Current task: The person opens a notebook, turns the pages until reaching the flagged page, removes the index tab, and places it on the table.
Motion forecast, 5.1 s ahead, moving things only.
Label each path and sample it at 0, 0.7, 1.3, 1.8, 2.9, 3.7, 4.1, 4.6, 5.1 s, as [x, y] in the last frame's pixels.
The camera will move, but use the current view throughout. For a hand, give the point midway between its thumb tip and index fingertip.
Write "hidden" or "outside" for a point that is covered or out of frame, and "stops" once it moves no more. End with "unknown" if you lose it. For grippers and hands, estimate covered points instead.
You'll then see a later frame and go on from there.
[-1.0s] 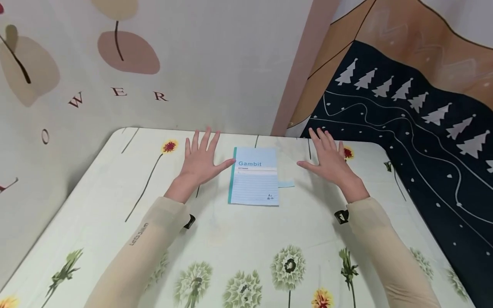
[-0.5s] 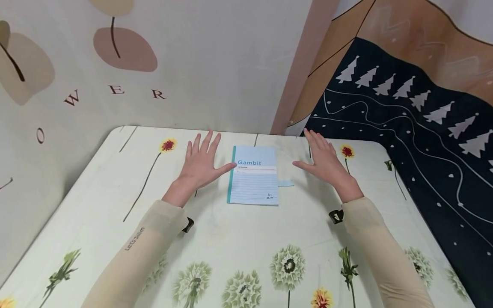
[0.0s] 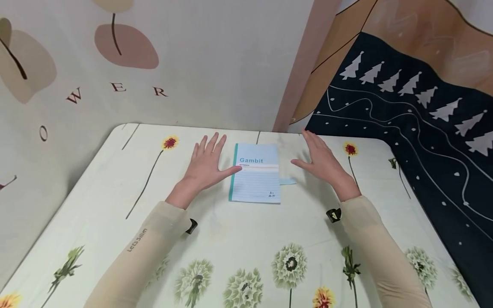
right hand: [291, 145] [285, 149] [281, 149] [279, 150] [272, 156] [270, 162] [270, 159] [273, 154] [272, 144]

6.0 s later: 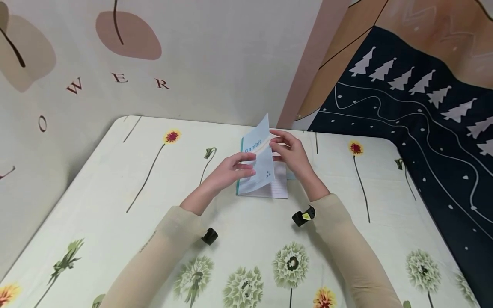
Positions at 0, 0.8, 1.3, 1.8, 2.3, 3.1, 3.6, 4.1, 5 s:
light blue Gambit notebook: [260, 167] [261, 171] [259, 168] [252, 165] [242, 162] stops
left hand: [249, 163] [251, 156] [244, 155] [215, 146] [192, 145] [185, 156] [183, 163] [184, 158] [190, 164]
right hand: [264, 136] [251, 132] [252, 131] [263, 130] [270, 127] [278, 127] [278, 130] [279, 132] [278, 140]

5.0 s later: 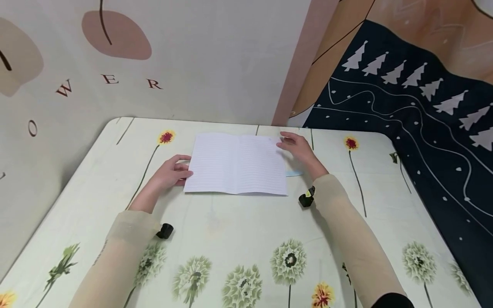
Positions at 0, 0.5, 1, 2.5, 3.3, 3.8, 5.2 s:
right hand: [273, 137] [273, 143] [272, 144] [272, 139] [274, 137] [273, 135] [259, 146]

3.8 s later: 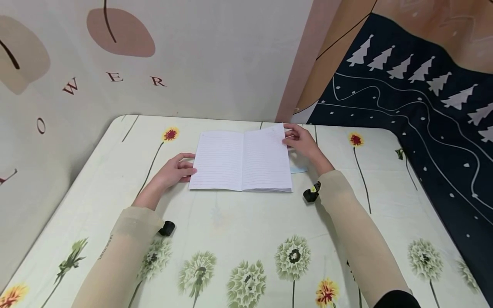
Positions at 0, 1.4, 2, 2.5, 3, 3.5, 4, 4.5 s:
right hand: [277, 132] [262, 143] [260, 150] [254, 153] [252, 153] [248, 151] [245, 150] [242, 151]

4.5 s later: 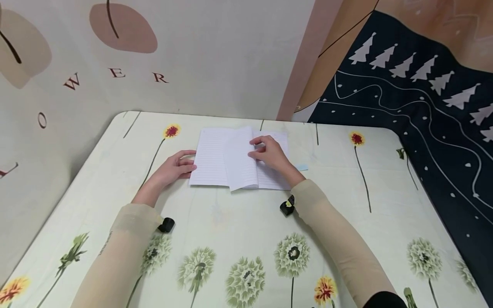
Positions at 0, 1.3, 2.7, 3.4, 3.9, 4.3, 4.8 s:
right hand: [243, 148] [238, 149] [229, 151] [226, 152] [226, 151] [227, 147] [229, 143]

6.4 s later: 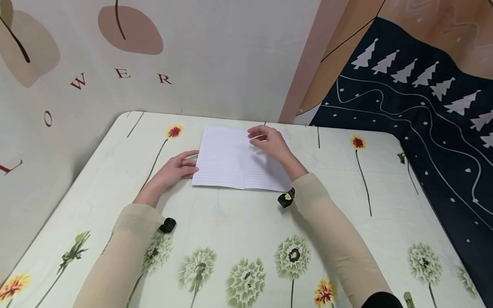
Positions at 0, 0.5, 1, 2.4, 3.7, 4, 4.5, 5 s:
right hand: [243, 136] [251, 133] [258, 133] [270, 135] [275, 142] stops

